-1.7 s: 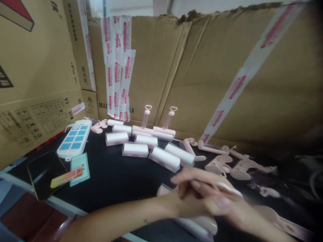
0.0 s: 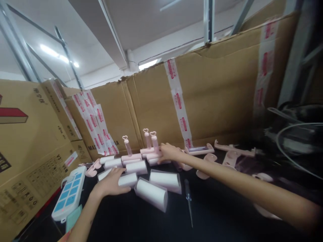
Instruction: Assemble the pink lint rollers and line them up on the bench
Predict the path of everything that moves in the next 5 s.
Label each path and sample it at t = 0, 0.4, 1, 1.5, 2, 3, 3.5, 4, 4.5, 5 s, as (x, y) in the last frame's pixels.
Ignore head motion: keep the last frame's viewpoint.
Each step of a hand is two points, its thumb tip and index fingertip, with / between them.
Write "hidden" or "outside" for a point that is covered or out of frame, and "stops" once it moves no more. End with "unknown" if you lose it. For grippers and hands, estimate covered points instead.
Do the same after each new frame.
white lint roll: (128, 180) (123, 176) (212, 188) (215, 190) (190, 185) (183, 197) (169, 175) (173, 181) (178, 186) (179, 188)
clear plastic roller cover: (129, 184) (123, 180) (193, 153) (177, 226) stops
round pink end cap: hidden hidden hidden (196, 172) (185, 156) (195, 174) (201, 187) (196, 192) (191, 197) (192, 197)
left hand: (127, 187)/(126, 170) (118, 181)/(121, 167) (192, 167)/(203, 163) outside/(164, 218) (207, 185)/(195, 171) (196, 206)/(179, 166) (167, 165)/(162, 164) (176, 174)/(163, 172) (174, 173)/(175, 173) (174, 174)/(174, 172)
right hand: (159, 165)/(160, 154) (165, 165)/(161, 152) (200, 166)/(199, 168) (196, 172)/(194, 164) (194, 155)/(186, 156) (191, 176)/(185, 173) (196, 170)/(189, 160) (184, 184)/(181, 162) (189, 196)/(172, 171) (188, 190)/(173, 170)

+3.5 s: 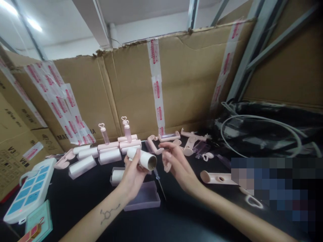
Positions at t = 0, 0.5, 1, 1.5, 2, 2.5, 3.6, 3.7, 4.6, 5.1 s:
white lint roll: (142, 158) (141, 166) (144, 169) (144, 170) (152, 173) (116, 159) (123, 168) (119, 164) (133, 172) (140, 181)
pink roller frame: (153, 145) (153, 145) (153, 145) (153, 145) (153, 145) hidden (144, 154) (150, 146) (152, 171) (155, 183)
round pink end cap: (168, 166) (163, 171) (159, 176) (159, 176) (155, 185) (122, 168) (138, 175) (134, 170) (142, 187) hidden
left hand: (141, 149)/(137, 149) (148, 158)/(138, 156) (147, 156)/(148, 156) (147, 157)/(146, 156) (145, 155)/(145, 155) (119, 139)/(124, 142) (127, 145)/(126, 145) (124, 144)/(124, 144) (138, 150)/(137, 148) (160, 197)/(149, 158)
right hand: (165, 152)/(161, 144) (154, 165)/(153, 146) (157, 175)/(145, 155) (156, 171)/(146, 154) (164, 180)/(154, 156) unknown

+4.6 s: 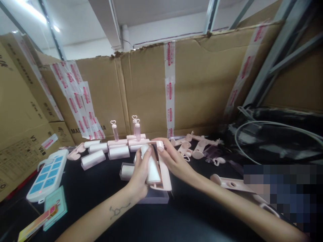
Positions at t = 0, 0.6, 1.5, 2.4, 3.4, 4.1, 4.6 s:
white lint roll: (150, 165) (156, 171) (168, 208) (164, 181) (152, 189) (148, 206) (149, 197)
clear plastic roller cover: (154, 196) (154, 196) (154, 196) (154, 196) (151, 199) (148, 211) (149, 200)
pink roller frame: (164, 168) (167, 180) (183, 214) (175, 177) (148, 176) (151, 200) (151, 189)
left hand: (151, 148)/(149, 146) (174, 192)/(162, 156) (182, 236)/(174, 196) (167, 191)/(162, 154) (144, 216)/(138, 176) (145, 216)/(141, 182) (141, 206)/(141, 177)
right hand: (159, 146)/(152, 140) (178, 170)/(158, 155) (193, 207)/(173, 205) (184, 181)/(179, 143) (155, 174)/(149, 171) (149, 206)/(147, 191) (157, 147)/(156, 146)

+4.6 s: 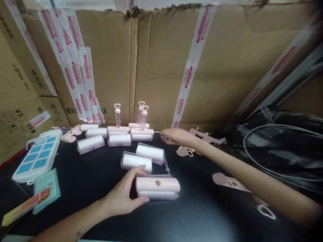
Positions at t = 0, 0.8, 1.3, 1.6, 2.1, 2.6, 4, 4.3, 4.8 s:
white lint roll: (157, 194) (157, 194) (162, 199) (161, 208) (171, 212) (164, 208) (158, 208) (157, 207) (156, 203)
clear plastic roller cover: (157, 197) (157, 197) (163, 202) (162, 212) (171, 216) (165, 212) (158, 212) (156, 211) (155, 206)
pink roller frame: (157, 184) (157, 184) (153, 191) (155, 201) (169, 202) (165, 194) (161, 196) (161, 195) (165, 196)
translucent pink handle tube: (165, 137) (169, 178) (159, 174) (170, 179) (173, 185) (160, 172) (161, 182) stops
pink heart-loop handle cap: (190, 153) (190, 153) (190, 153) (190, 153) (190, 153) (193, 152) (164, 159) (162, 158) (168, 168)
left hand: (144, 200)/(147, 169) (148, 194)/(148, 178) (151, 200)/(147, 176) (158, 233)/(143, 185) (183, 219)/(154, 158) (186, 178)/(168, 176) (158, 159)/(167, 172) (163, 152)/(162, 182) (160, 161)/(162, 185)
right hand: (165, 139)/(163, 138) (166, 180)/(168, 178) (156, 168)/(164, 167) (163, 177)/(175, 179) (174, 191)/(173, 164) (204, 150)/(195, 150) (153, 162)/(143, 170) (152, 163)/(143, 169) (155, 167)/(139, 161)

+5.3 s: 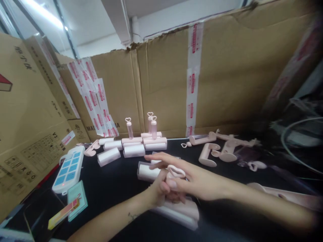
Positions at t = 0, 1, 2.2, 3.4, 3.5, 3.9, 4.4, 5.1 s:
white lint roll: (176, 216) (183, 220) (174, 139) stops
clear plastic roller cover: (176, 220) (184, 224) (174, 142) stops
pink roller frame: (181, 206) (186, 210) (174, 134) stops
translucent pink handle tube: (174, 190) hidden (173, 125) stops
pink heart-loop handle cap: (176, 171) (181, 177) (173, 115) (174, 113) stops
white lint roll: (149, 173) (149, 173) (153, 177) (214, 182) (215, 183) (216, 189) (212, 184) (209, 183)
clear plastic roller cover: (148, 177) (148, 177) (154, 182) (180, 154) (173, 160) (178, 196) (178, 207) (178, 207)
round pink end cap: hidden hidden hidden (191, 157) (192, 156) (185, 179) (192, 179) hidden
round pink end cap: hidden hidden hidden (201, 171) (202, 172) (204, 186) hidden hidden
left hand: (167, 170)/(178, 194) (176, 178)/(180, 183) (144, 186)/(145, 167) (165, 163)/(176, 147) (163, 168)/(164, 150) (168, 192)/(160, 162) (197, 183)/(191, 168) (184, 170)/(201, 173)
right hand: (162, 182)/(146, 159) (162, 187)/(156, 191) (169, 119)/(174, 117) (197, 159)/(190, 159) (198, 160)/(192, 159) (197, 171)/(191, 167) (201, 162)/(193, 167) (207, 186)/(217, 162)

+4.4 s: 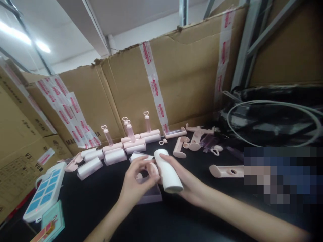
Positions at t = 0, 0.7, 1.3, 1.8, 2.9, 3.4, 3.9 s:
white lint roll: (168, 171) (157, 171) (112, 146) (109, 151) (134, 163) (125, 171) (116, 168)
round pink end cap: hidden hidden (129, 184) (137, 183) (139, 160) (126, 186) (113, 181)
left hand: (156, 173)/(152, 161) (143, 164)/(157, 163) (104, 146)/(112, 144) (104, 149)/(108, 150) (125, 153)/(130, 157) (120, 153)/(125, 157) (114, 153)/(120, 152)
right hand: (159, 154)/(155, 160) (152, 172)/(162, 150) (136, 154)/(126, 138) (134, 177)/(129, 174) (141, 155)/(143, 154) (128, 185)/(128, 178) unknown

